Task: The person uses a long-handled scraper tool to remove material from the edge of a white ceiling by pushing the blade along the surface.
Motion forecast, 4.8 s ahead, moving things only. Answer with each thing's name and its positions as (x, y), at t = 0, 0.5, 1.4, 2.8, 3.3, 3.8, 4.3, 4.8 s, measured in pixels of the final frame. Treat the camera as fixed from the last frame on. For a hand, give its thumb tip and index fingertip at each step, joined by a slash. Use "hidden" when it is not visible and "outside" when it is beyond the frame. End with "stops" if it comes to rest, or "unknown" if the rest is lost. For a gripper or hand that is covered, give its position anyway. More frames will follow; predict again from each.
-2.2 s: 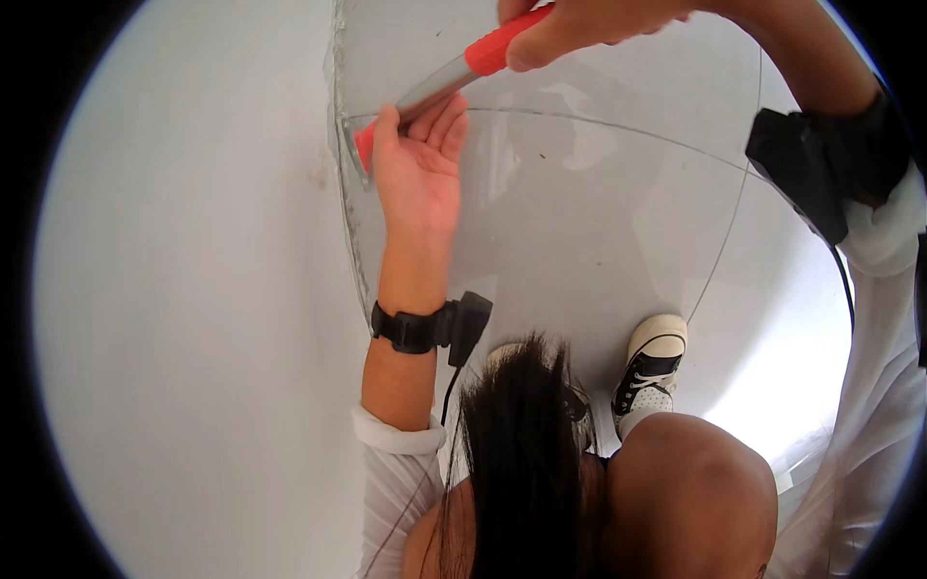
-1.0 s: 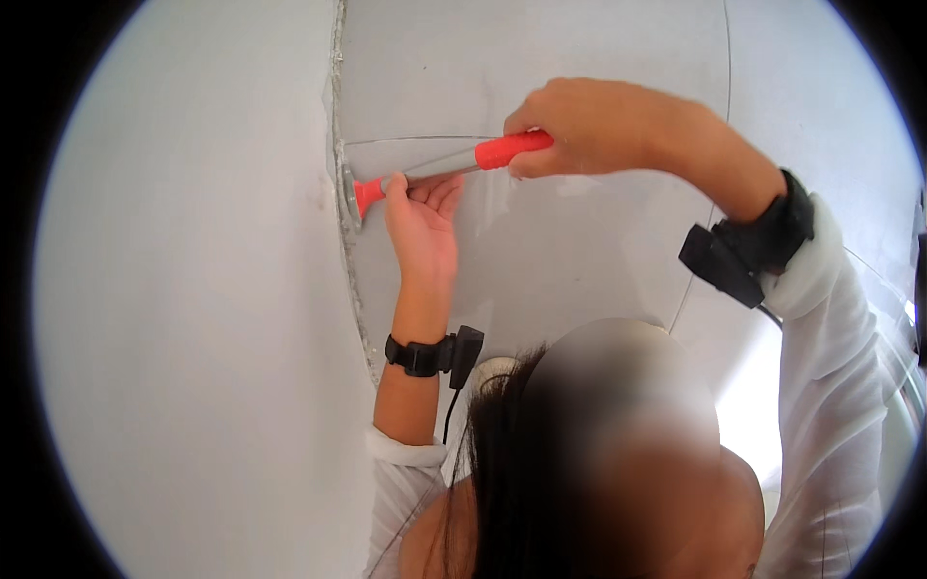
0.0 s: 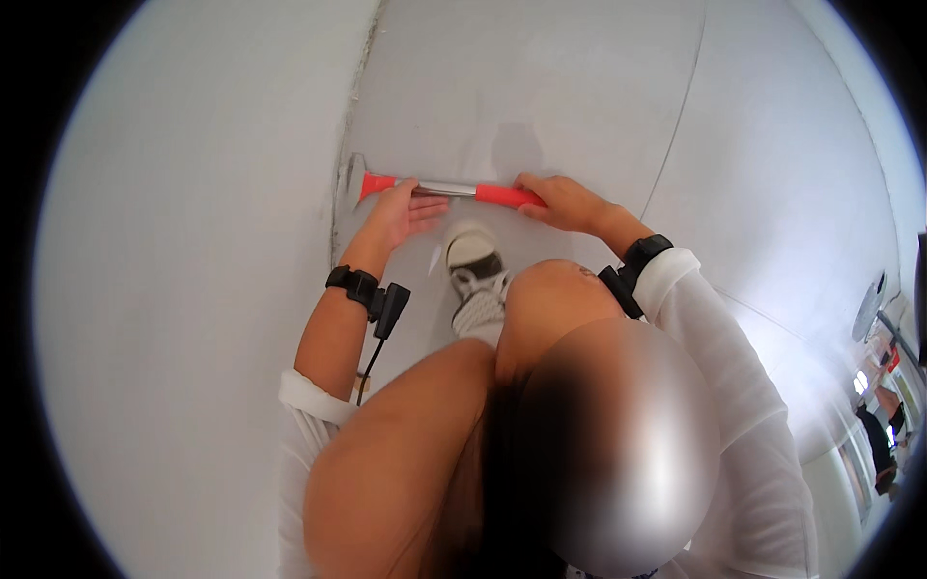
red-handled metal scraper: (458, 190) (450, 169) (453, 174) (459, 182) (462, 169) (454, 165) (465, 164) (457, 173)
left hand: (415, 181)/(433, 191) (404, 184)/(417, 193) (410, 178)/(415, 187) (409, 178)/(415, 186) (407, 162)/(418, 172) (397, 160)/(412, 175) (404, 159)/(421, 175) (402, 170)/(415, 189)
right hand: (522, 211)/(520, 193) (516, 162)/(529, 151) (521, 178)/(500, 155) (528, 195)/(505, 168) (530, 184)/(507, 158) (523, 179)/(499, 150) (532, 179)/(508, 152) (520, 184)/(499, 160)

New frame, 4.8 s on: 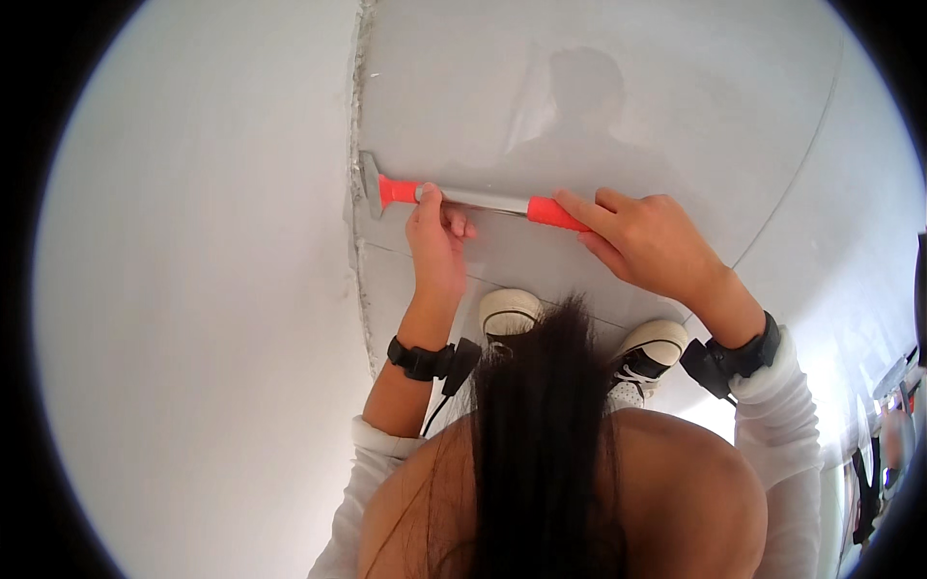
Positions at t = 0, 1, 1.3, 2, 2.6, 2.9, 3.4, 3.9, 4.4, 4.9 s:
red-handled metal scraper: (504, 203) (515, 212) (498, 213) (521, 209) (503, 183) (513, 194) (500, 196) (520, 200) (529, 198) (520, 189)
left hand: (428, 184)/(447, 210) (435, 188)/(454, 207) (421, 190)/(442, 206) (438, 187)/(465, 207) (425, 168)/(449, 184) (431, 173)/(459, 191) (423, 176)/(448, 188) (441, 177)/(468, 192) (447, 172)/(474, 193) (437, 164)/(464, 181)
right hand: (591, 237)/(566, 201) (592, 245)/(563, 201) (591, 244)/(559, 207) (601, 249)/(575, 204) (589, 221)/(553, 177) (591, 229)/(563, 187) (583, 231)/(546, 189) (596, 238)/(567, 195) (612, 238)/(585, 193) (600, 227)/(572, 181)

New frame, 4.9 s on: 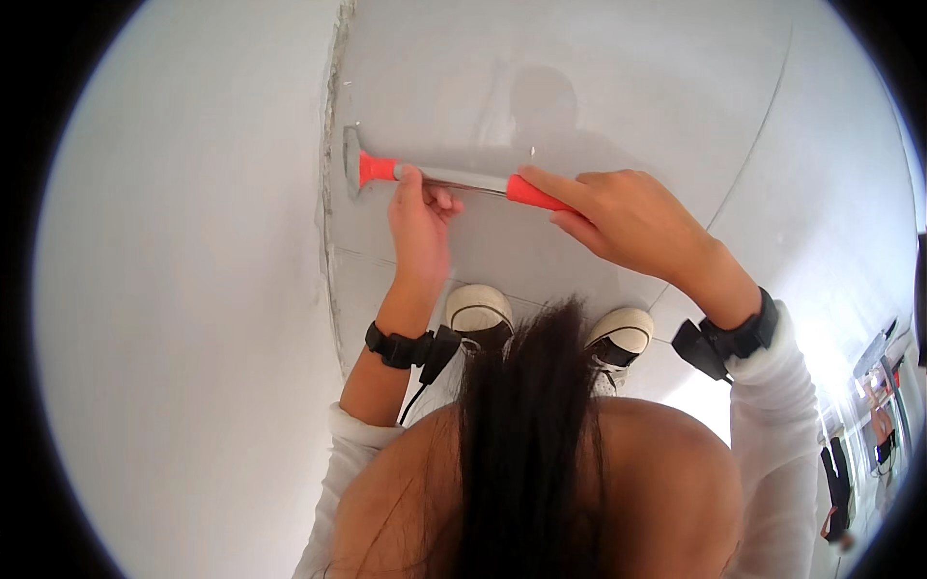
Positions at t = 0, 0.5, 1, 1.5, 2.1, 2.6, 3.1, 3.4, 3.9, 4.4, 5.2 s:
red-handled metal scraper: (485, 182) (489, 165) (472, 155) (475, 153) (465, 157) (454, 168) (473, 158) (465, 170) (503, 159) (465, 158) (487, 154)
left hand: (406, 163)/(432, 178) (408, 145)/(431, 163) (396, 132)/(422, 149) (404, 136)/(421, 153) (389, 142)/(412, 158) (386, 148)/(406, 167) (405, 142)/(422, 167) (400, 143)/(418, 166) (439, 156)/(442, 170) (468, 165)/(482, 139) (464, 161)/(482, 140)
right hand: (562, 213)/(534, 171) (574, 206)/(577, 171) (580, 193)/(583, 169) (584, 189)/(585, 171) (562, 198)/(565, 172) (543, 209)/(541, 180) (565, 201)/(563, 174) (555, 213)/(553, 184) (589, 205)/(582, 175) (559, 199)/(549, 165) (573, 195)/(559, 158)

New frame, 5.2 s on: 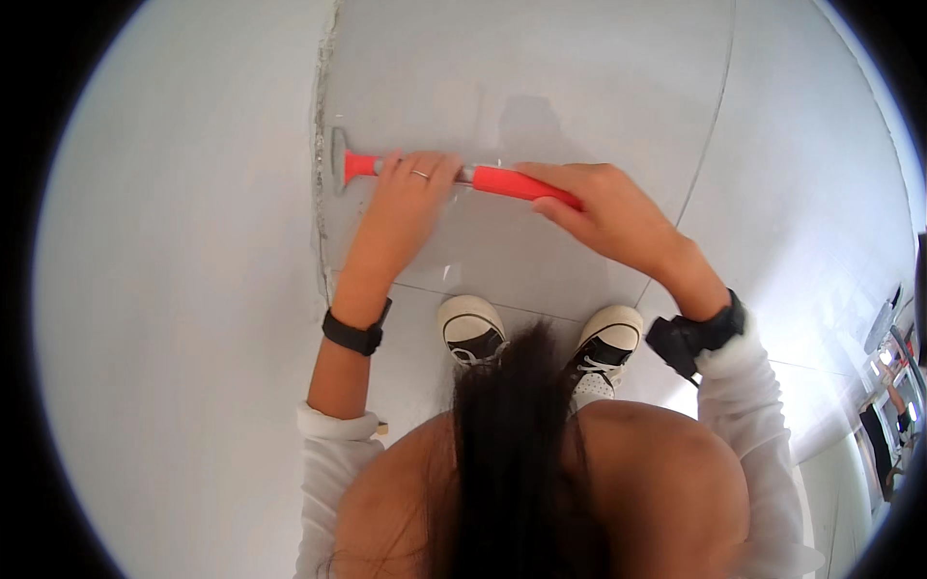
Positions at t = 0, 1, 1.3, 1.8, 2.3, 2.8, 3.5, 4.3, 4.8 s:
red-handled metal scraper: (455, 174) (412, 151) (419, 156) (401, 125) (430, 83) (448, 134) (427, 141) (358, 135) (355, 137)
left hand: (437, 184)/(452, 162) (386, 168)/(401, 136) (396, 170)/(414, 142) (376, 142)/(386, 116) (399, 99)/(415, 70) (411, 130)/(426, 108) (400, 138)/(407, 118) (339, 90)/(352, 93) (340, 85)/(351, 82)
right hand: (536, 202)/(521, 169) (505, 182)/(486, 145) (505, 186)/(485, 151) (479, 146)/(464, 115) (526, 104)/(513, 77) (526, 186)/(528, 161) (506, 150)/(466, 166) (355, 163)/(358, 186) (361, 158)/(355, 183)

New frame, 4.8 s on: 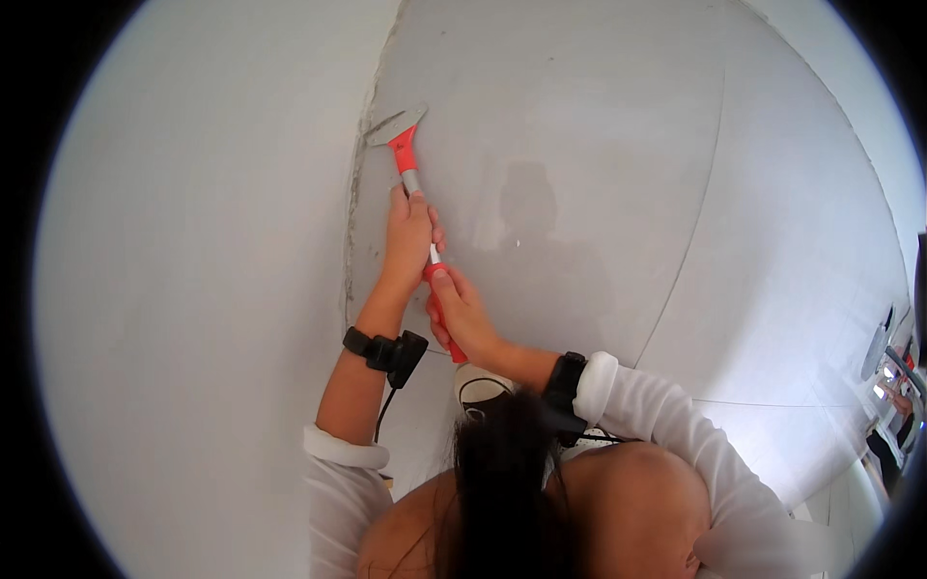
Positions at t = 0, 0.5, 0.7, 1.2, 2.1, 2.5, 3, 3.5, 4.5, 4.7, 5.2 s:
red-handled metal scraper: (429, 245) (433, 239) (437, 248) (425, 238) (417, 231) (417, 232) (397, 230) (398, 230) (403, 221) (406, 232) (399, 210)
left hand: (419, 192)/(426, 190) (418, 189)/(428, 188) (421, 193)/(431, 193) (416, 185)/(428, 186) (406, 179)/(417, 185) (397, 174)/(409, 180) (378, 178)/(390, 182) (375, 185)/(388, 186) (385, 176)/(396, 180) (383, 178)/(395, 185) (381, 159)/(391, 165)
right hand: (437, 268)/(425, 283) (439, 267)/(427, 284) (439, 271)/(430, 290) (436, 265)/(424, 285) (431, 256)/(420, 281) (420, 246)/(411, 269) (397, 245)/(394, 266) (405, 250)/(399, 271) (409, 242)/(400, 263) (410, 249)/(404, 270) (403, 227)/(397, 250)

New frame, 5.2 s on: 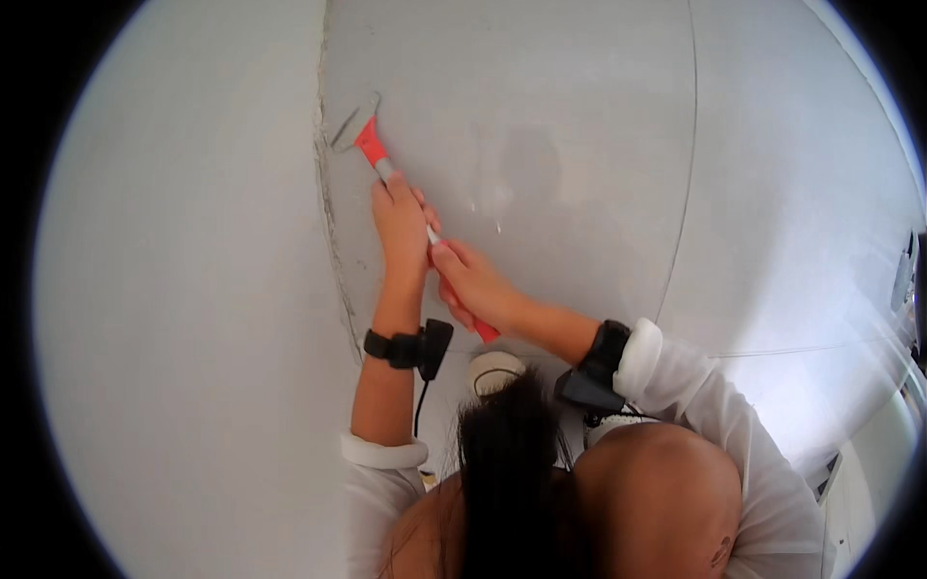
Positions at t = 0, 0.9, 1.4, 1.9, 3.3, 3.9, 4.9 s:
red-handled metal scraper: (426, 224) (412, 207) (389, 187) (414, 216) (475, 181) (457, 189) (501, 76)
left hand: (393, 169)/(406, 173) (381, 153)/(394, 155) (365, 134)/(381, 142) (386, 153)/(397, 169) (436, 199)/(444, 158) (424, 196)/(412, 159) (430, 212)/(404, 167)
right hand: (435, 244)/(433, 270) (418, 229)/(411, 252) (392, 205)/(389, 230) (431, 246)/(429, 251) (509, 192)/(501, 174) (483, 203)/(473, 180) (533, 104)/(537, 88)

